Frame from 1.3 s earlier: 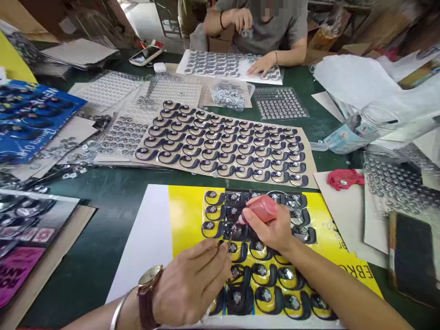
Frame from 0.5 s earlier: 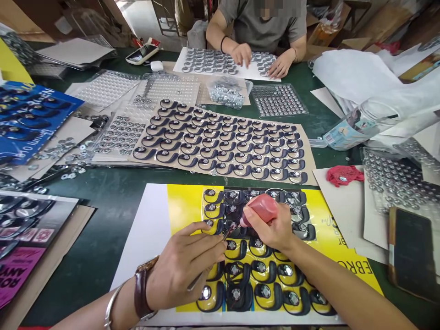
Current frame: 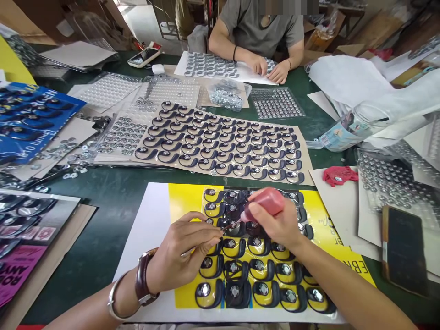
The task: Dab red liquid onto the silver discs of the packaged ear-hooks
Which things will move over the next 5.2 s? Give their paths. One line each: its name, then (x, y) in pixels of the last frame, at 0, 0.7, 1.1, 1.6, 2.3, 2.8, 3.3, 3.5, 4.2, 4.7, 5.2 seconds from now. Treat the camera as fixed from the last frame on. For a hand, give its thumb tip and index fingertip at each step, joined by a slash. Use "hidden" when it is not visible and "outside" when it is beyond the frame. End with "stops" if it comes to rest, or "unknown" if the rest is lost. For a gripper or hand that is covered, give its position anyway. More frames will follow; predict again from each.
red liquid squeeze bottle: (265, 204) (261, 188) (255, 193) (257, 190) (258, 188) (260, 189) (257, 192) (269, 177) (271, 173) (265, 179) (266, 177)
metal tweezers: (206, 244) (223, 222) (228, 223) (228, 221) (227, 219) (221, 228) (210, 225) (209, 228) (226, 213) (236, 204) (237, 203)
left hand: (212, 240)/(225, 237) (220, 241)/(230, 231) (224, 255)/(234, 239) (223, 255)/(234, 239) (222, 248)/(234, 236) (216, 238)/(231, 230) (213, 223)/(227, 221) (213, 227)/(228, 226) (229, 216)/(239, 210) (237, 228)/(245, 217) (236, 228)/(245, 217)
right hand: (251, 207)/(249, 205) (246, 191)/(248, 187) (240, 196)/(241, 192) (243, 192)/(245, 191) (245, 188)/(246, 193) (247, 188)/(248, 195) (244, 194)/(244, 193) (268, 176)/(257, 184) (257, 174)/(259, 173) (254, 181)/(254, 177) (254, 178)/(253, 178)

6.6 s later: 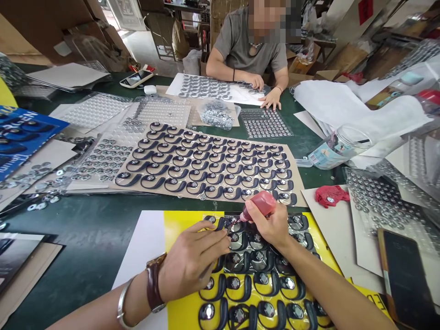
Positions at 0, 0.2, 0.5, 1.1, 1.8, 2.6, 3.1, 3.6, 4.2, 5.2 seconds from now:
red liquid squeeze bottle: (260, 205) (258, 207) (285, 189) (339, 208) outside (272, 327) (279, 317) (276, 315) (278, 315) (279, 285)
metal tweezers: (221, 240) (212, 242) (168, 249) (124, 265) outside outside outside outside outside outside
yellow and white sheet of packaged ear-hooks: (236, 284) (236, 284) (236, 284) (206, 274) stops
left hand: (216, 251)/(235, 245) (217, 240)/(230, 237) (176, 248)/(197, 248) (120, 255)/(147, 260) outside outside outside outside outside outside
right hand: (248, 206)/(247, 211) (246, 208)/(245, 210) (283, 177)/(275, 192) (348, 196)/(323, 203) (267, 329)/(266, 313) outside/(254, 328) (260, 319)/(261, 309) (257, 317)/(258, 310) (258, 318)/(260, 313) (259, 293)/(259, 282)

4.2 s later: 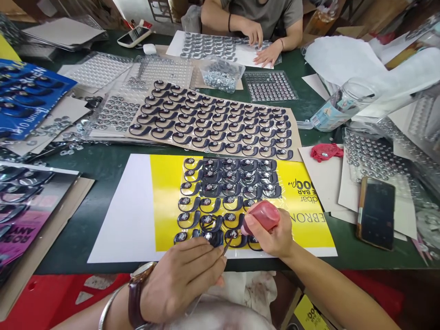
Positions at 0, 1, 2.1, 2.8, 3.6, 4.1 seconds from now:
red liquid squeeze bottle: (261, 217) (263, 193) (258, 198) (256, 195) (264, 196) (261, 173)
metal tweezers: (223, 254) (221, 234) (224, 232) (224, 232) (206, 235) (221, 216)
left hand: (219, 280)/(227, 264) (217, 261)/(225, 245) (221, 261)/(227, 248) (220, 259)/(226, 245) (209, 237)/(224, 230) (218, 241)/(225, 228)
right hand: (246, 219)/(247, 217) (247, 198)/(247, 194) (243, 201)/(245, 198) (244, 196)/(245, 201) (252, 201)/(251, 193) (245, 180)/(246, 175)

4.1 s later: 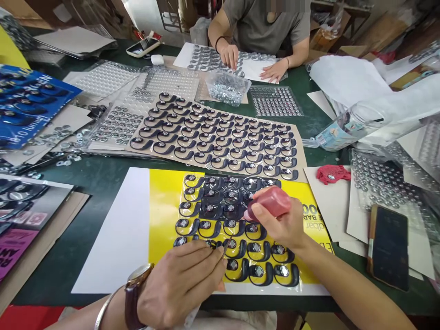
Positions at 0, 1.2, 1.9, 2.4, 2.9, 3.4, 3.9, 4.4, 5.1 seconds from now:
red liquid squeeze bottle: (269, 204) (257, 205) (260, 203) (259, 204) (265, 203) (259, 188) (252, 192) (254, 189) (257, 188)
metal tweezers: (224, 249) (225, 237) (224, 237) (222, 236) (207, 243) (223, 222) (225, 220) stops
left hand: (220, 283)/(227, 265) (225, 266)/(228, 252) (224, 265)/(229, 251) (215, 257)/(226, 247) (211, 245)/(225, 239) (221, 246)/(227, 233) (225, 254)/(230, 239) stops
right hand: (251, 209)/(252, 203) (245, 205)/(246, 202) (246, 203)/(247, 208) (246, 206)/(246, 211) (253, 204)/(252, 200) (245, 189)/(246, 186) (240, 194)/(241, 191) (243, 189)/(244, 191) (245, 189)/(246, 194)

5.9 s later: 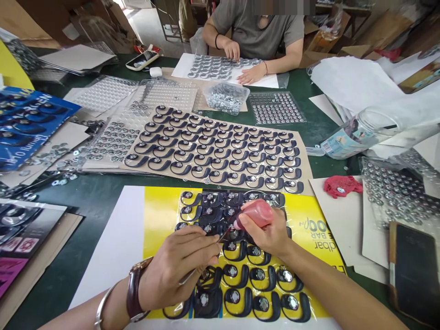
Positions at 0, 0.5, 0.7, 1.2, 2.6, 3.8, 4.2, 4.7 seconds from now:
red liquid squeeze bottle: (255, 214) (265, 191) (261, 193) (253, 198) (258, 194) (264, 189) (260, 169) (251, 179)
metal tweezers: (206, 254) (220, 241) (221, 229) (224, 225) (228, 222) (207, 229) (219, 211) (224, 204)
left hand: (207, 257)/(224, 250) (212, 268)/(225, 254) (221, 255)/(227, 241) (227, 258)/(232, 242) (225, 258)/(232, 242) (211, 232)/(224, 226) (216, 233)/(227, 222) (226, 231)/(231, 220)
right hand: (241, 218)/(242, 216) (253, 203)/(255, 201) (247, 194)/(248, 193) (241, 199)/(242, 196) (246, 194)/(246, 197) (254, 197)/(253, 200) (247, 173)/(250, 176) (241, 180)/(241, 181)

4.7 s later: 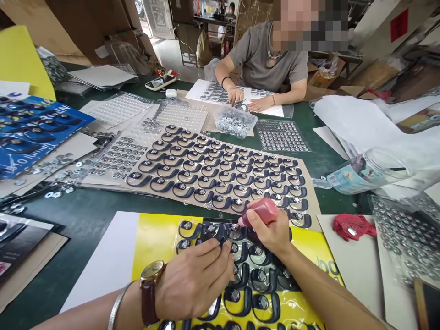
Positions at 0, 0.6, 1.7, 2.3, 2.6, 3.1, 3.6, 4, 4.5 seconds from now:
red liquid squeeze bottle: (260, 213) (261, 211) (263, 211) (288, 197) (342, 222) outside outside outside outside
metal tweezers: (229, 240) (230, 240) (228, 238) (243, 306) outside outside outside outside outside
left hand: (229, 277)/(236, 262) (228, 277)/(236, 263) (224, 267)/(234, 257) (220, 255)/(230, 251) (222, 281)/(237, 276) outside outside outside outside
right hand: (248, 213)/(248, 214) (250, 211)/(250, 213) (252, 209)/(251, 217) (289, 197)/(275, 203) (359, 222)/(322, 223) outside outside outside outside

